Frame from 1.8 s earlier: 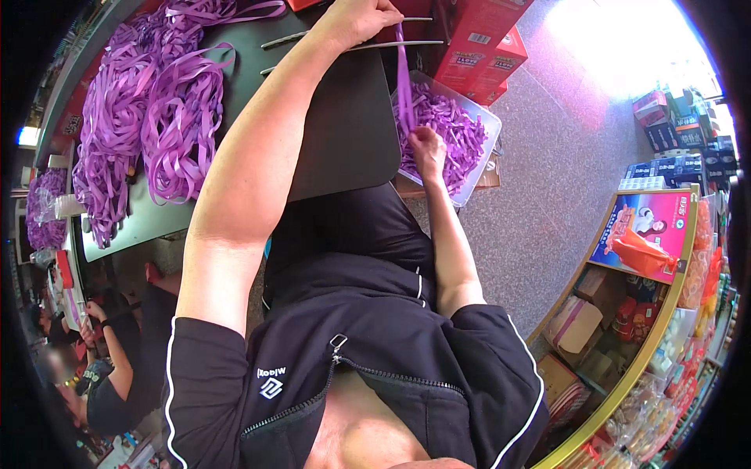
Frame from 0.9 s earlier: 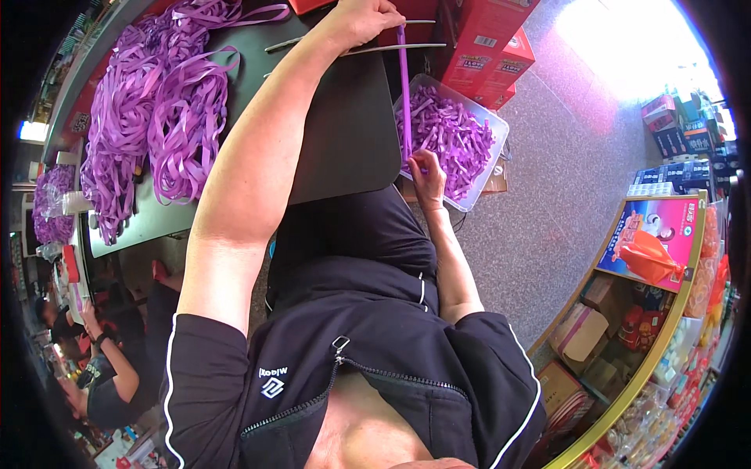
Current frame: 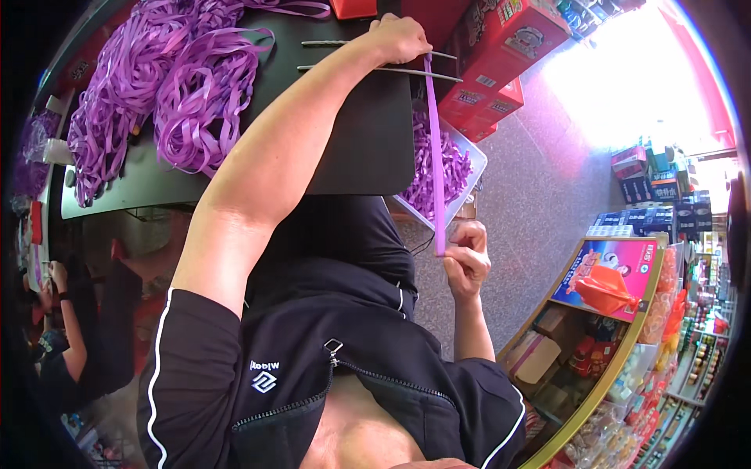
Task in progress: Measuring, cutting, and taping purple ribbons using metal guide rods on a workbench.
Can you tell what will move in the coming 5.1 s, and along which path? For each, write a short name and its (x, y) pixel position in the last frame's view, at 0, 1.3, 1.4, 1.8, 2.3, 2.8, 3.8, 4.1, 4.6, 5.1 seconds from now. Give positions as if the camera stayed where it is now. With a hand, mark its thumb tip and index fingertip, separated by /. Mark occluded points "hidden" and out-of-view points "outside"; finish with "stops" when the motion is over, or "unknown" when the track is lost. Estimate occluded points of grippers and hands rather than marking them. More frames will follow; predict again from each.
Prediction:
purple ribbon strip: (437, 152) (439, 155) (441, 156) (466, 98) (441, 17) (445, 84) (424, 81) (423, 107) (438, 97) (437, 99)
left hand: (429, 50)/(419, 49) (431, 50)/(423, 45) (431, 50)/(423, 44) (428, 50)/(421, 45) (426, 57)/(424, 55) (417, 62)/(428, 52) (413, 60)/(427, 55) (413, 60)/(426, 54) (416, 61)/(429, 54) (417, 61)/(433, 56)
right hand: (437, 255)/(438, 248) (438, 270)/(443, 256) (440, 271)/(446, 256) (546, 169)/(538, 137) outside (414, 57)/(405, 56) (409, 126)/(404, 124) (425, 174)/(423, 165) (462, 152)/(456, 139) (439, 166)/(443, 162)

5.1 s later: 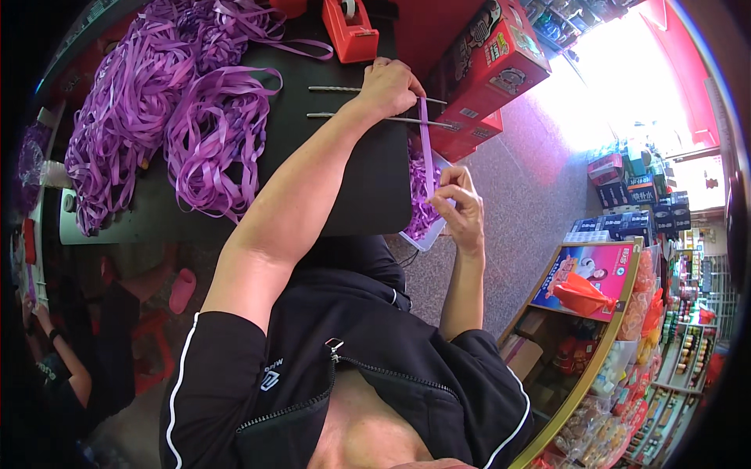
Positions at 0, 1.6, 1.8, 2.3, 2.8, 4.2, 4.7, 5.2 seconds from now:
purple ribbon strip: (426, 141) (416, 96) (419, 110) (417, 110) (422, 115) (424, 108) (422, 114) (423, 114)
left hand: (408, 101)/(422, 95) (402, 100)/(412, 90) (405, 99)/(417, 88) (406, 100)/(418, 94) (419, 83)/(429, 73) (403, 71)/(421, 81) (399, 69)/(431, 81) (396, 69)/(427, 84)
right hand: (428, 203)/(432, 199) (422, 66)/(414, 63) (418, 78)/(410, 76) (412, 133)/(406, 129) (430, 131)/(422, 131) (417, 14)/(417, 13) (367, 13)/(369, 22) (374, 5)/(378, 13)

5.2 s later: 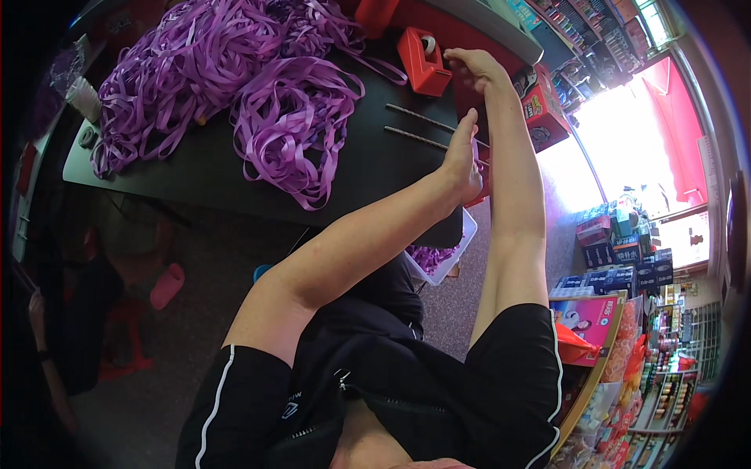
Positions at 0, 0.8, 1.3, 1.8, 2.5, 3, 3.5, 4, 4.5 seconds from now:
left hand: (471, 109)/(478, 129) (473, 109)/(478, 125) (473, 106)/(480, 126) (472, 106)/(478, 128) (465, 105)/(492, 121) (462, 103)/(486, 123) (470, 117)/(483, 132) (482, 131)/(483, 136) (497, 137)/(484, 139)
right hand: (446, 50)/(447, 58) (471, 74)/(465, 75) (446, 58)/(443, 65) (445, 72)/(448, 77) (443, 75)/(444, 83) (436, 77)/(440, 81) (493, 127)/(489, 120) (491, 162)/(495, 144) (496, 135)/(491, 140)

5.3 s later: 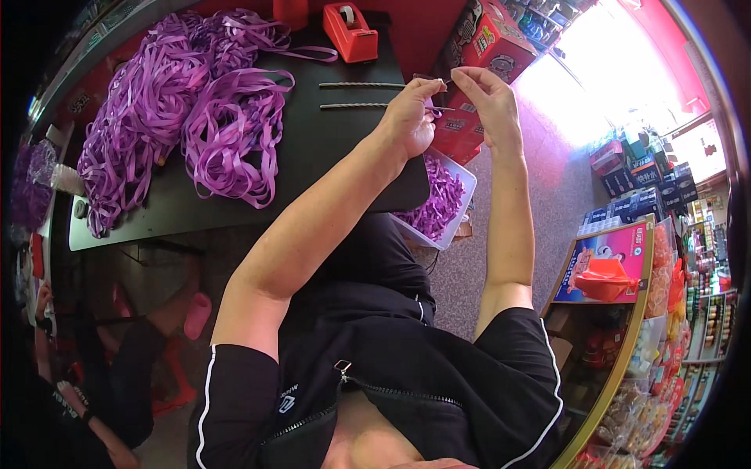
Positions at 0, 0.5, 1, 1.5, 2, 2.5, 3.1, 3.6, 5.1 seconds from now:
left hand: (439, 81)/(441, 81) (437, 80)/(442, 82) (445, 83)/(445, 86) (441, 76)/(447, 85) (405, 60)/(422, 77) unknown
right hand: (463, 72)/(455, 74) (464, 95)/(455, 101) (473, 68)/(463, 82) (460, 81)/(456, 82) (430, 87)/(430, 94) (432, 92)/(430, 98) (429, 93)/(430, 98) (426, 96)/(429, 100) (428, 101)/(431, 105)

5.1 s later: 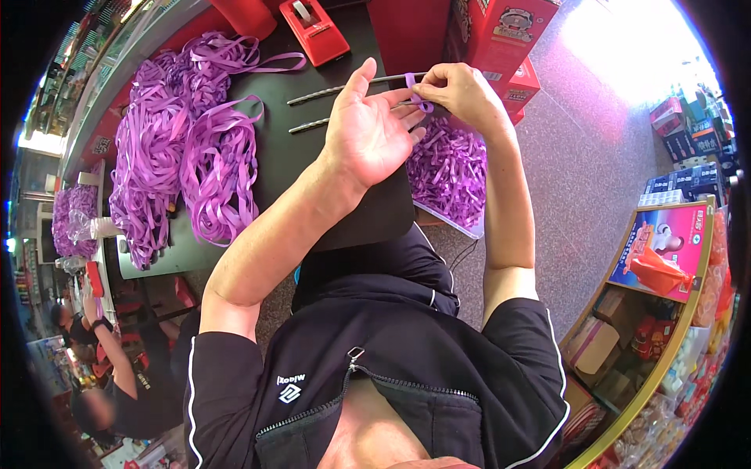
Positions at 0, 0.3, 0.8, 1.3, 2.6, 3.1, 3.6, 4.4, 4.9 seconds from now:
left hand: (369, 65)/(427, 88) (364, 65)/(420, 85) (403, 85)/(417, 84) (383, 79)/(413, 84) (371, 79)/(409, 80) (365, 74)/(409, 73) stops
right hand: (419, 89)/(429, 90) (417, 87)/(425, 88) (471, 86)/(462, 87) (442, 129)/(439, 127) (411, 139)/(417, 131) (441, 106)/(448, 105) (427, 85)/(435, 84) (427, 89)/(437, 89) (423, 88)/(433, 83)

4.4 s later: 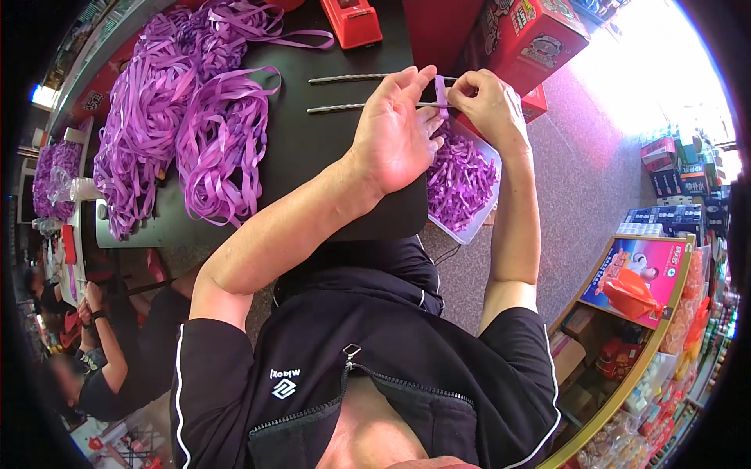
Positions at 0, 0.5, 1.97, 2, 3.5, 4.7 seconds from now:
left hand: (405, 68)/(442, 74) (402, 66)/(447, 77) (444, 96)/(452, 97) (445, 96)/(452, 97) (430, 83)/(452, 91) (409, 80)/(443, 90)
right hand: (453, 94)/(460, 95) (449, 92)/(458, 89) (469, 107)/(474, 83) (470, 109)/(475, 84) (470, 86)/(467, 84) (468, 103)/(449, 89)

